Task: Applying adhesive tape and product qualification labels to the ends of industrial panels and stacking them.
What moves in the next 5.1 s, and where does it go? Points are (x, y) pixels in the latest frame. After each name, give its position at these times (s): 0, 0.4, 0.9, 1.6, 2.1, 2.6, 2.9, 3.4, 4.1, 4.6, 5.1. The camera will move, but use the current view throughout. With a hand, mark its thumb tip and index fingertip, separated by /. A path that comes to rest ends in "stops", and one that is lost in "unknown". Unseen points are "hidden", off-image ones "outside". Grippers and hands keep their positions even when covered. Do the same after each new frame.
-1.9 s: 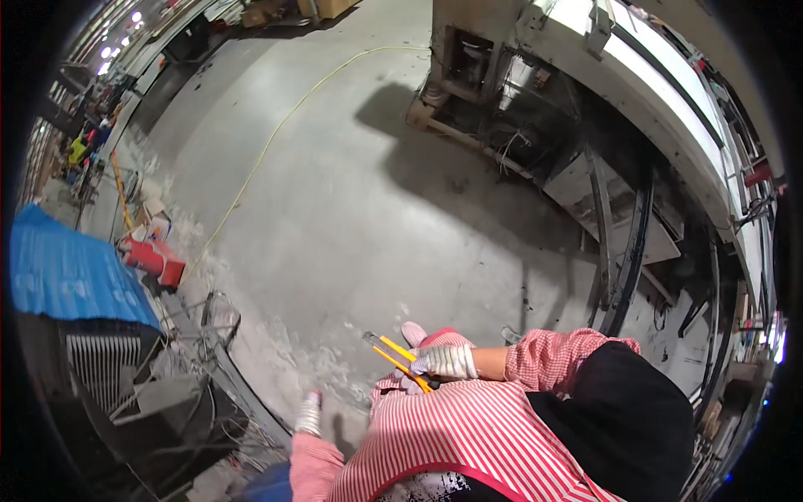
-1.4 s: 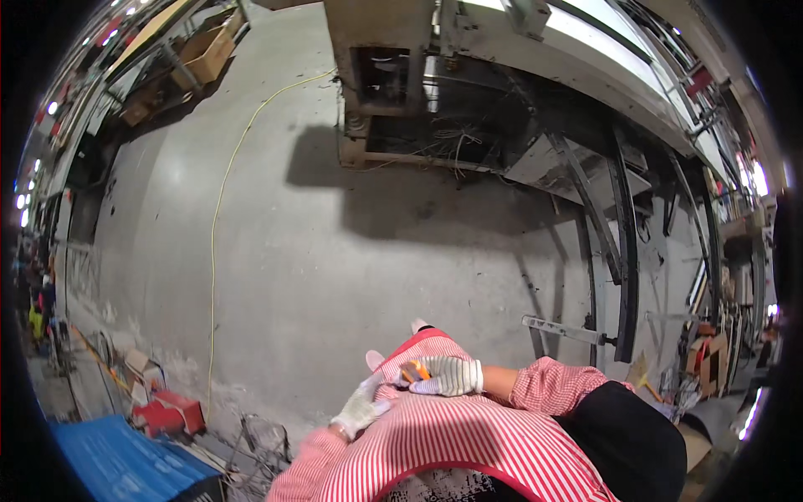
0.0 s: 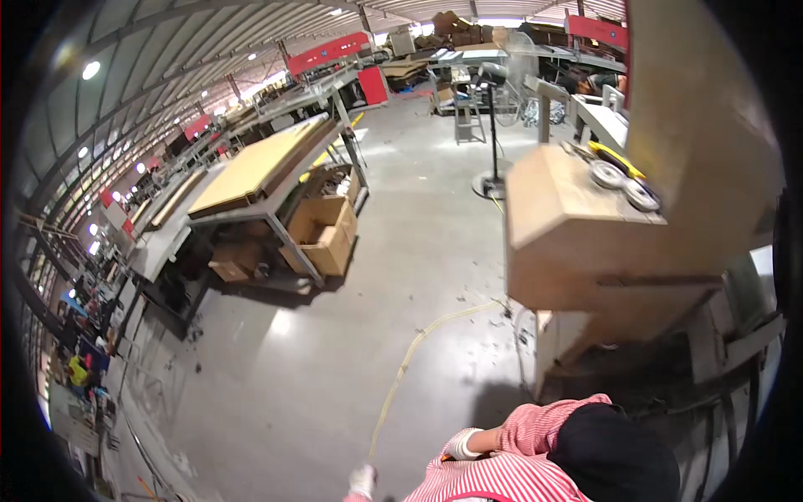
narrow metal bench with worn top: (465, 110) (465, 110) (465, 110) (465, 110) (465, 110) (465, 110) (465, 110) (461, 47) (474, 55) stops
left hand: (370, 470)/(370, 474) (334, 372)/(335, 376) (345, 199)/(342, 204) (383, 128)/(383, 132) (394, 114)/(393, 117) (419, 86)/(417, 88) (444, 71)/(445, 75) (447, 67)/(448, 71) (459, 66)/(459, 69) (448, 76)/(448, 79) (443, 83)/(441, 85)
right hand: (449, 461)/(448, 458) (381, 324)/(382, 327) (396, 205)/(400, 210) (415, 136)/(416, 140) (427, 106)/(428, 111) (438, 90)/(438, 94) (443, 75)/(442, 78) (461, 52)/(464, 52) (482, 55)/(483, 59) (474, 54)/(476, 54) (456, 79)/(459, 80)

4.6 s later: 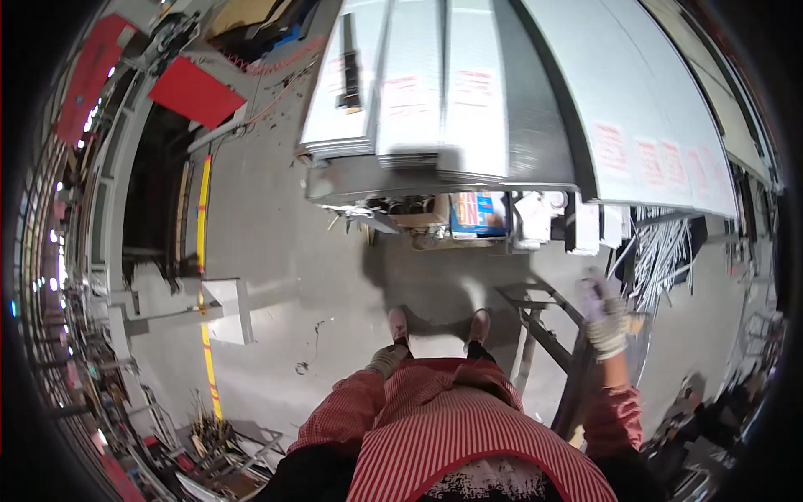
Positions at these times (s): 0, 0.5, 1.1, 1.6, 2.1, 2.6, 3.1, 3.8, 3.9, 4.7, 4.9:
white tape roll with blue core: hidden hidden (413, 175) (414, 199) (415, 239) (444, 214) (440, 250) (453, 263) (454, 271) (557, 368) (567, 423)
second white tape roll: hidden hidden hidden hidden (403, 248) (390, 218) hidden hidden hidden hidden hidden
left hand: (408, 349)/(409, 351) (391, 366)/(384, 355) (408, 361)/(398, 349) (386, 355)/(376, 344) (410, 263)/(407, 248) (403, 217)/(399, 208) (429, 204)/(439, 208) (447, 253)/(455, 245) (447, 260)/(457, 249) (530, 324)/(536, 304) (572, 411)/(576, 391)
right hand: (581, 299)/(590, 275) (424, 220)/(432, 211) (409, 189)/(417, 179) (462, 211)/(466, 211) (417, 238)/(415, 240) (471, 199)/(469, 203) (462, 234)/(458, 244) (481, 250)/(466, 263) (485, 258)/(468, 270) (520, 404)/(538, 386) (595, 441)/(577, 417)

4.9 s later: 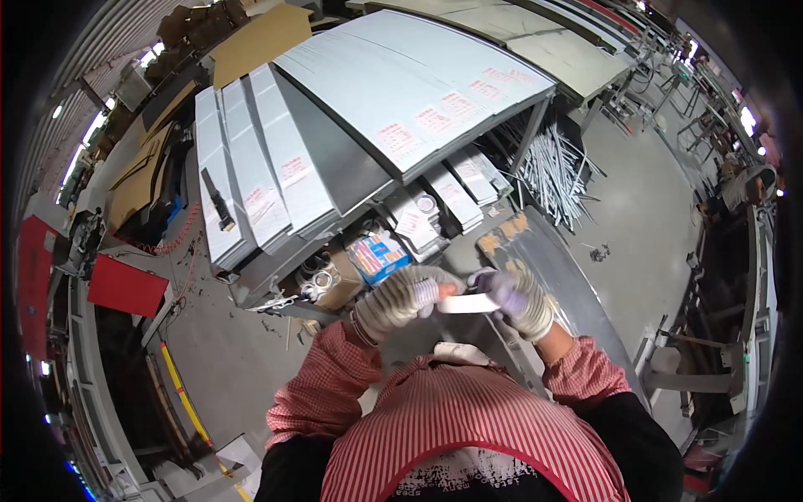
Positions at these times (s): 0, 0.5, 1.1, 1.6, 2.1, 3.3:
narrow metal bench with worn top: (558, 299) (558, 299) (558, 299) (558, 299) (558, 299) (539, 307)
white tape roll with blue core: (467, 301) (516, 279) (529, 284) (515, 277) (501, 265) hidden
left hand: (450, 286)/(459, 281) (521, 290)/(514, 267) (510, 279)/(505, 288) (489, 278)/(481, 283) (505, 255)/(499, 275) (395, 152)/(366, 144)
right hand: (495, 291)/(477, 294) (541, 257)/(524, 262) (552, 243)/(532, 263) (534, 249)/(516, 257) (508, 232)/(490, 248) (544, 251)/(538, 253)

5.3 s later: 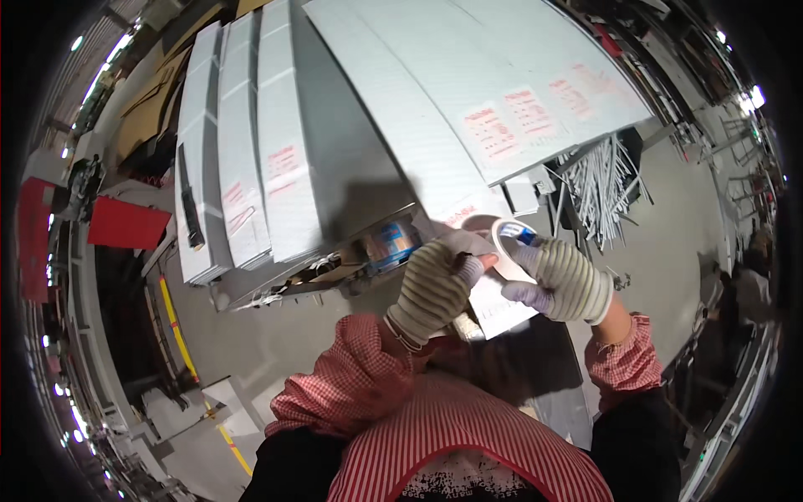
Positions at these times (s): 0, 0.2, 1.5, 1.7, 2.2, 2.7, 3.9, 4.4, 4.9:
white tape roll with blue core: (514, 248) (547, 279) (529, 212) (525, 211) (518, 209) (558, 224) (511, 231) (523, 201) (545, 201)
stack of long white labeled panels: (420, 157) (420, 157) (420, 157) (420, 157) (420, 157) (486, 218) (467, 196) (467, 196) (495, 245)
left hand: (491, 264)/(492, 249) (489, 284)/(488, 277) (520, 222)/(513, 210) (523, 269)/(518, 246) (475, 222)/(434, 192) (471, 241)/(443, 215) (504, 242)/(492, 208) (477, 215)/(438, 175) (465, 242)/(431, 198)
right hand: (514, 293)/(518, 252) (529, 297)/(520, 269) (505, 249)/(514, 221) (512, 241)/(511, 217) (506, 229)/(511, 218) (530, 241)/(514, 225) (504, 237)/(519, 170) (513, 221)/(515, 217) (514, 232)/(510, 219)

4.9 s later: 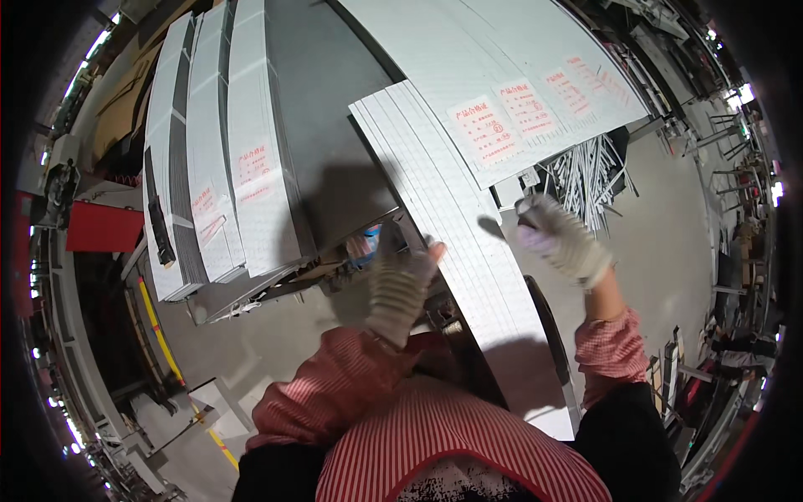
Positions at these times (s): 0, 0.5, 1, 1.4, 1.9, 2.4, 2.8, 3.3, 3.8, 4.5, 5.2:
narrow metal bench with worn top: (514, 358) (514, 358) (514, 358) (514, 358) (514, 358) (514, 358) (514, 358) (514, 358) (514, 358) (516, 346) (579, 304)
white tape roll with blue core: (527, 211) (483, 221) (442, 231) (487, 208) (487, 218) (487, 237) (470, 228) (458, 222) (502, 220) (527, 219) (551, 218)
stack of long white labeled panels: (474, 257) (460, 249) (460, 249) (460, 249) (487, 287) (487, 285) (487, 285) (487, 285) (487, 285) (367, 140) (308, 109)
left hand: (442, 253)/(405, 208) (424, 249)/(429, 255) (429, 242)/(430, 227) (467, 246)/(446, 194) (462, 286)/(423, 244) (430, 221)/(417, 200) (425, 240)/(437, 245) (428, 226)/(426, 214) (476, 239)/(446, 194) (445, 206)/(449, 183) (448, 117)/(403, 112)
right hand: (495, 245)/(489, 229) (482, 228)/(466, 227) (450, 287)/(469, 211) (486, 233)/(481, 212) (479, 247)/(487, 229) (526, 241)/(484, 197) (487, 218)/(467, 220) (449, 279)/(469, 206) (495, 231)/(496, 226) (539, 260)/(535, 261) (543, 217)/(541, 208)

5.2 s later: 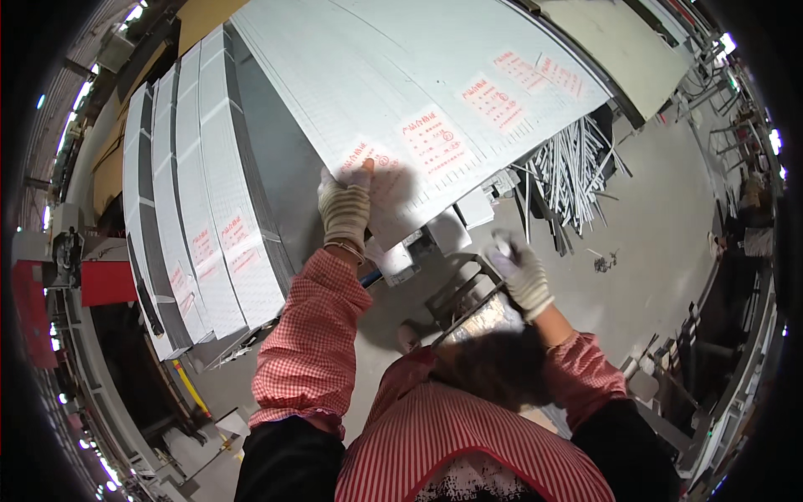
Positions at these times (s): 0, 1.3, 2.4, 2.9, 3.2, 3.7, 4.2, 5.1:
white tape roll with blue core: (502, 248) (462, 318) (476, 257) (477, 222) (472, 236) (455, 282) hidden hidden
stack of long white labeled panels: (329, 113) (366, 187) (366, 187) (366, 187) (419, 247) (395, 232) (393, 219) (389, 242)
left hand: (369, 163)/(333, 161) (431, 304)/(415, 284) (465, 282)/(450, 244) (443, 246)/(383, 211) (454, 288)/(416, 260) (414, 281)/(361, 234) (417, 300)/(413, 266) (388, 285)/(427, 265)
right hand: (488, 252)/(493, 237) (524, 371)/(407, 296) (452, 306)/(461, 211) (470, 224)/(466, 231) (480, 290)/(499, 262) (462, 378)/(413, 289) (464, 281)/(478, 258) (457, 298)/(468, 279)

